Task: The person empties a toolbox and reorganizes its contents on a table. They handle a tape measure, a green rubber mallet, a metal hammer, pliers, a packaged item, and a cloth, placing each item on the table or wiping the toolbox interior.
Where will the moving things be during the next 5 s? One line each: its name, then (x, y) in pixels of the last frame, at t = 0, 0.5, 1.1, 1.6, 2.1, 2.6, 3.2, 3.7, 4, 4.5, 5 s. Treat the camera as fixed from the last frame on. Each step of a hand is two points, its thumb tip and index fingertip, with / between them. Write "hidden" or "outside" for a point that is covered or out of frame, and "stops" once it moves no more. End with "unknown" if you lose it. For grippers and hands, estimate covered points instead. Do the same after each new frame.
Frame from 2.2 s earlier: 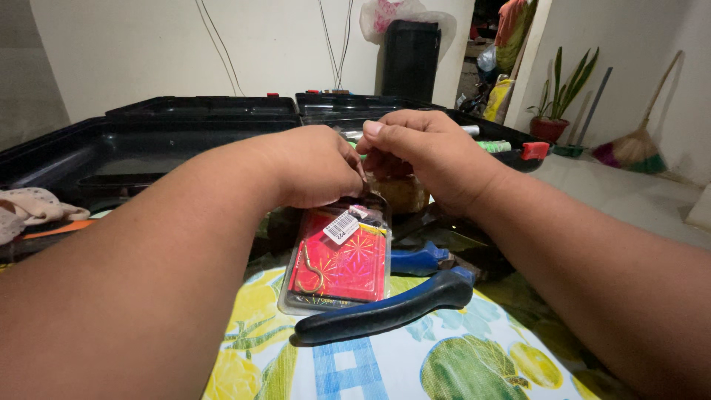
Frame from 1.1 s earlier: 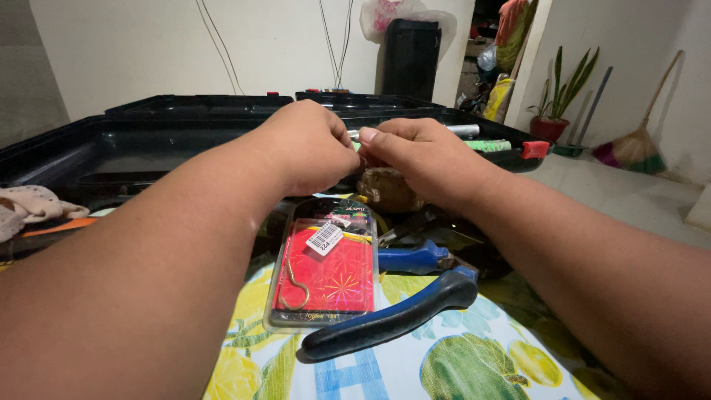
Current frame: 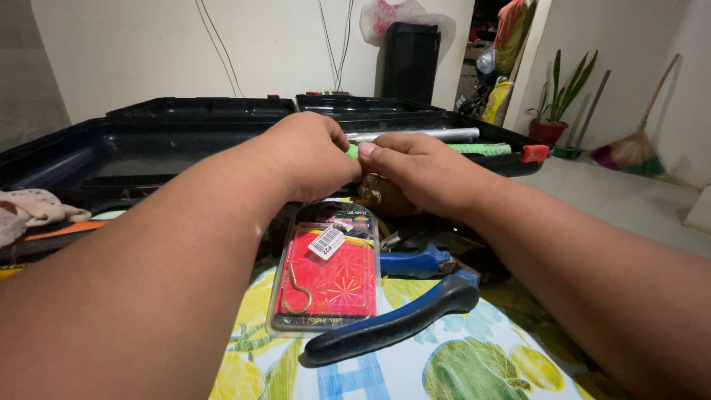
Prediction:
left hand: (356, 174)/(344, 159) (364, 170)/(341, 152) (358, 174)/(344, 155) (357, 177)/(344, 157) (357, 181)/(346, 164) (357, 186)/(346, 173) (357, 189)/(345, 173) (355, 193)/(344, 177) stops
right hand: (364, 148)/(356, 171) (368, 145)/(363, 171) (368, 146)/(363, 169) (369, 144)/(363, 170) (369, 147)/(363, 169) (362, 159)/(365, 178) (362, 166)/(364, 177) (365, 173)/(364, 175) stops

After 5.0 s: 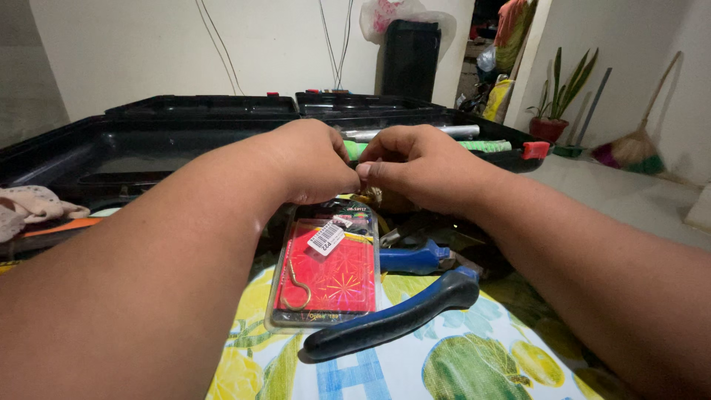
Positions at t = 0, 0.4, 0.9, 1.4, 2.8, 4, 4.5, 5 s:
left hand: (356, 190)/(344, 175) (356, 190)/(343, 175) (359, 190)/(342, 174) (360, 196)/(345, 180) (358, 185)/(335, 162) (357, 194)/(334, 176) stops
right hand: (363, 170)/(362, 170) (364, 170)/(363, 170) (364, 158)/(366, 160) (366, 164)/(370, 166) (378, 161)/(390, 143) (372, 173)/(382, 159) stops

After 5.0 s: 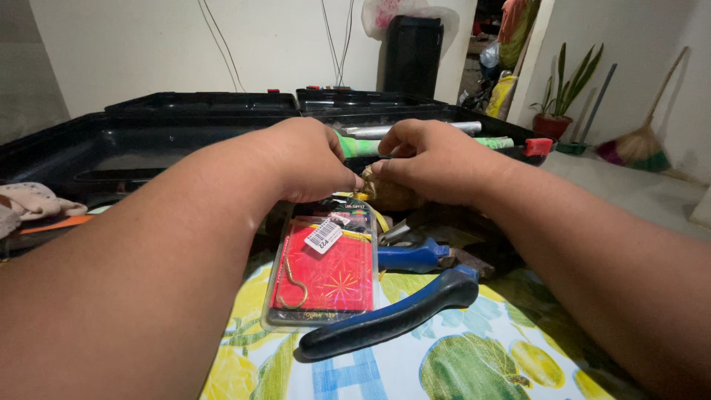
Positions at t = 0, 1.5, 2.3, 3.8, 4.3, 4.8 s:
left hand: (360, 193)/(337, 171) (355, 187)/(331, 154) (356, 192)/(333, 165) (355, 191)/(333, 156) (341, 181)/(317, 141) (365, 128)/(345, 115)
right hand: (374, 169)/(384, 154) (375, 168)/(386, 158) (376, 169)/(387, 159) (373, 165)/(383, 162) (389, 139)/(403, 127) (405, 131)/(420, 119)

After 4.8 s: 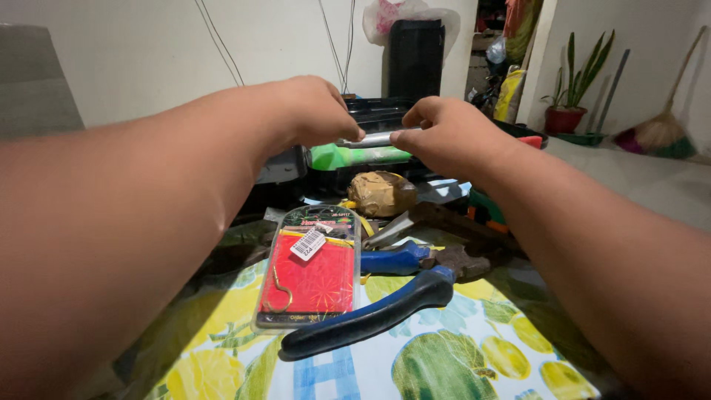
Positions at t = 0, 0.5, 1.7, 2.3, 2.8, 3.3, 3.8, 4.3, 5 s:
green rubber mallet: (375, 154) (375, 154) (388, 159) (397, 121) (356, 96) (334, 99) (325, 85) (321, 83) (339, 71)
left hand: (359, 140)/(341, 128) (356, 164)/(339, 150) (363, 163)/(352, 152) (371, 146)/(353, 128) (314, 129)/(298, 97) (283, 108)/(248, 39) (219, 26)/(232, 45) (210, 27)/(232, 39) (217, 37)/(231, 49)
right hand: (397, 141)/(413, 128) (394, 141)/(410, 122) (390, 144)/(407, 132) (398, 141)/(415, 126) (393, 140)/(406, 89) (383, 129)/(413, 109) (389, 119)/(419, 105) (384, 124)/(421, 107) (394, 126)/(436, 105)

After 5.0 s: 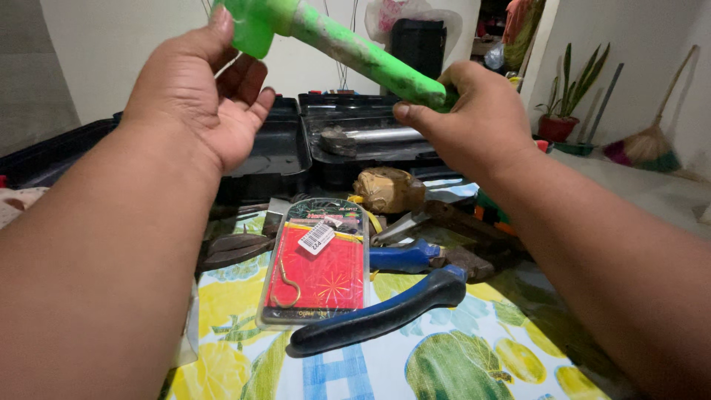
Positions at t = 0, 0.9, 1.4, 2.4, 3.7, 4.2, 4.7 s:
green rubber mallet: (353, 51) (347, 66) (342, 56) (307, 177) (333, 195) stops
left hand: (220, 11)/(233, 26) (216, 29)/(233, 46) outside/(200, 9) (215, 158)/(207, 175) (193, 162)/(178, 175) (264, 115)/(246, 118) (362, 131)/(343, 133)
right hand: (400, 116)/(442, 97) (396, 119)/(436, 97) (393, 115)/(428, 98) (373, 192)/(403, 160) (358, 140)/(393, 151) (380, 136)/(411, 145) (379, 145)/(407, 150)

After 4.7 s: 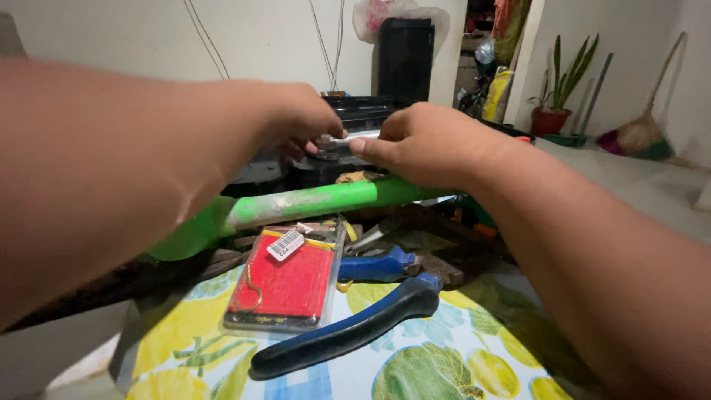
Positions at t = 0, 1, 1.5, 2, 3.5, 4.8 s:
metal claw hammer: (364, 137) (364, 137) (357, 148) (364, 143) (297, 108) (278, 101)
left hand: (343, 136)/(325, 138) (336, 164)/(326, 155) (331, 160)/(320, 160) (340, 160)/(332, 149) (226, 199)/(236, 188) (192, 98)/(211, 113)
right hand: (355, 150)/(387, 153) (350, 152)/(381, 159) (351, 146)/(381, 154) (352, 137)/(379, 148) (378, 139)/(406, 118) (369, 148)/(404, 125)

